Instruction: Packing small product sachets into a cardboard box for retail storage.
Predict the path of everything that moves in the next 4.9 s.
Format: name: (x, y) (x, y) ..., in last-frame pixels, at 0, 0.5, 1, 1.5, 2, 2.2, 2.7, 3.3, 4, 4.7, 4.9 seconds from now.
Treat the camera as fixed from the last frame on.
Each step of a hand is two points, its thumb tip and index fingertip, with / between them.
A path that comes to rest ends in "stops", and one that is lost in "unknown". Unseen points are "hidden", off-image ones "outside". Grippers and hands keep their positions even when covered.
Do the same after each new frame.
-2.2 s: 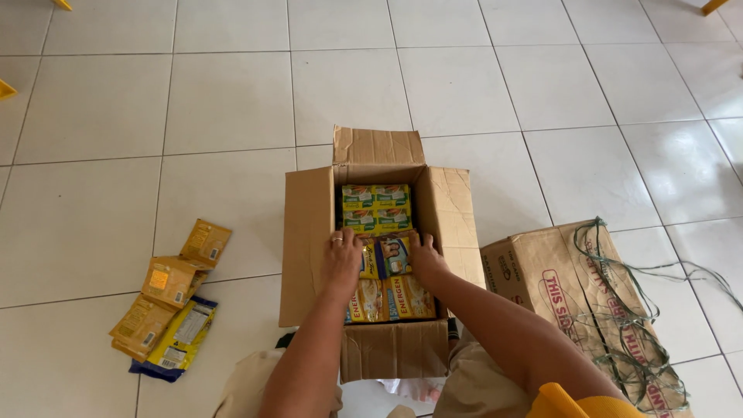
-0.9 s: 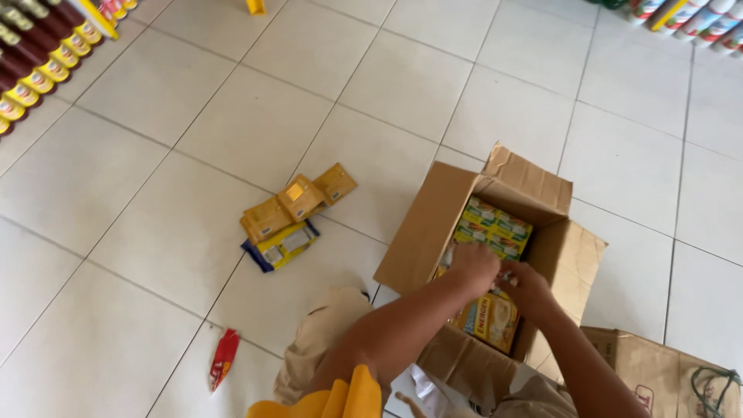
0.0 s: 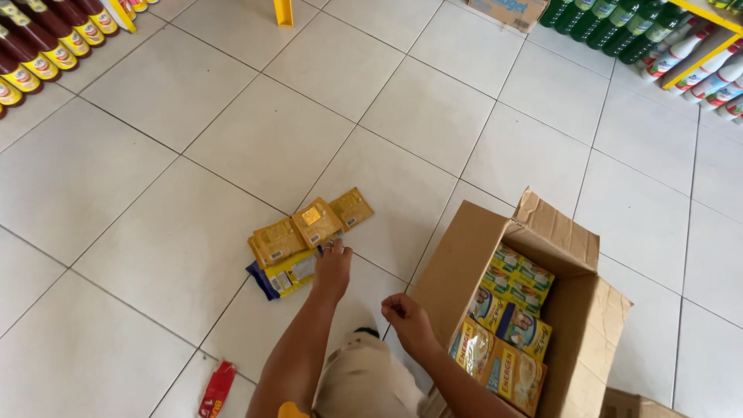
strip of golden Energen sachets: (313, 224) (304, 222) (310, 205) (370, 200) (463, 246) (490, 238) (473, 279) (479, 290) (478, 263) (453, 259) (472, 276)
left hand: (343, 265)/(347, 256) (323, 244)/(327, 225) (328, 205)/(328, 192) (368, 209)/(365, 205) (456, 225)/(450, 224) (473, 242)/(467, 245) (495, 266)/(487, 244) (499, 298)/(492, 282) (433, 258)/(421, 264) (467, 258)/(468, 247) (490, 282)/(481, 267)
right hand: (385, 309)/(385, 306) (377, 303)/(378, 300) (384, 307)/(385, 305) (413, 324)/(412, 319) (497, 329)/(500, 321) (514, 328)/(525, 317) (500, 308)/(532, 280) (505, 311)/(521, 284) (550, 299)/(554, 287) (497, 313)/(535, 270) (483, 304)/(488, 282)

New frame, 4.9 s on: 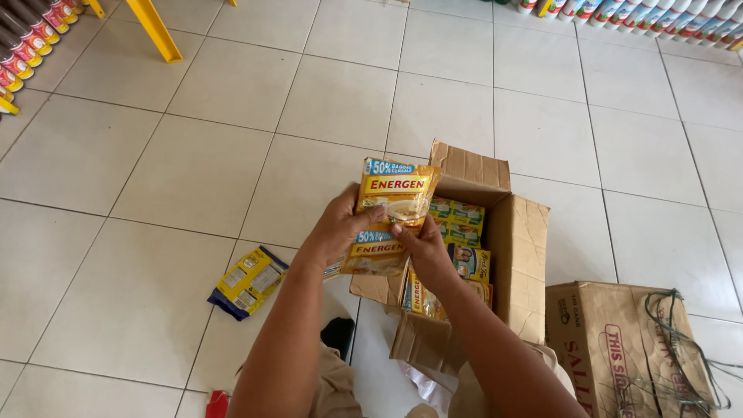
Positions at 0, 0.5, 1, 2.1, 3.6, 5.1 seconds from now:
strip of golden Energen sachets: (389, 215) (399, 208) (401, 225) (436, 230) (448, 212) (474, 227)
left hand: (383, 208)/(379, 200) (297, 222)/(311, 237) (333, 181)/(326, 165) (370, 182)/(394, 184) (434, 196)/(432, 202) (296, 225)/(294, 227)
right hand: (392, 231)/(395, 213) (412, 221)/(415, 203) (430, 249)/(423, 229) (459, 239)/(464, 211) (490, 214)/(503, 205) (323, 259)/(318, 254)

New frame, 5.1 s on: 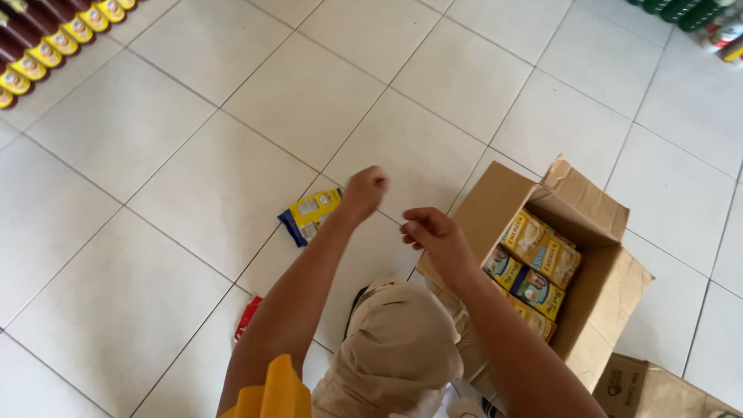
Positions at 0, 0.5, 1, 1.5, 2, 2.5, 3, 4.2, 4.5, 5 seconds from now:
yellow and blue Birch Tree pouch: (312, 215) (312, 212) (317, 229) (380, 213) (617, 274) (646, 287) (669, 255) (583, 274) stops
left hand: (386, 181)/(383, 182) (333, 235)/(327, 207) (322, 244)/(329, 218) (366, 227)/(373, 204) (604, 246)/(583, 253) (643, 255)/(607, 252) (630, 250)/(609, 229) (474, 294)/(510, 295) (452, 307)/(499, 291) (443, 326)/(481, 306)
right hand: (412, 224)/(407, 217) (355, 255)/(356, 253) (365, 251)/(363, 252) (453, 257)/(456, 240) (650, 305)/(638, 275) (699, 285)/(685, 273) (699, 287)/(700, 286) (610, 314)/(619, 308) (591, 330)/(620, 335) (633, 338)/(647, 342)

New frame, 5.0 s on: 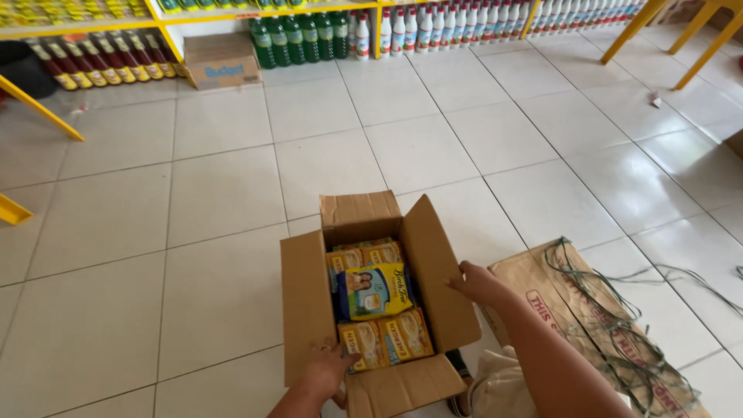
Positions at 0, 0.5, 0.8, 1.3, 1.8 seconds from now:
open brown cardboard box: (374, 302) (366, 311) (366, 302) (359, 307) (356, 282)
left hand: (338, 411)/(356, 357) outside/(370, 381) outside/(416, 392) (341, 386)/(382, 364) (347, 343)/(302, 298)
right hand: (445, 282)/(458, 273) (400, 312)/(404, 308) (406, 308)/(405, 311) (440, 344)/(409, 328) (416, 320)/(425, 270)

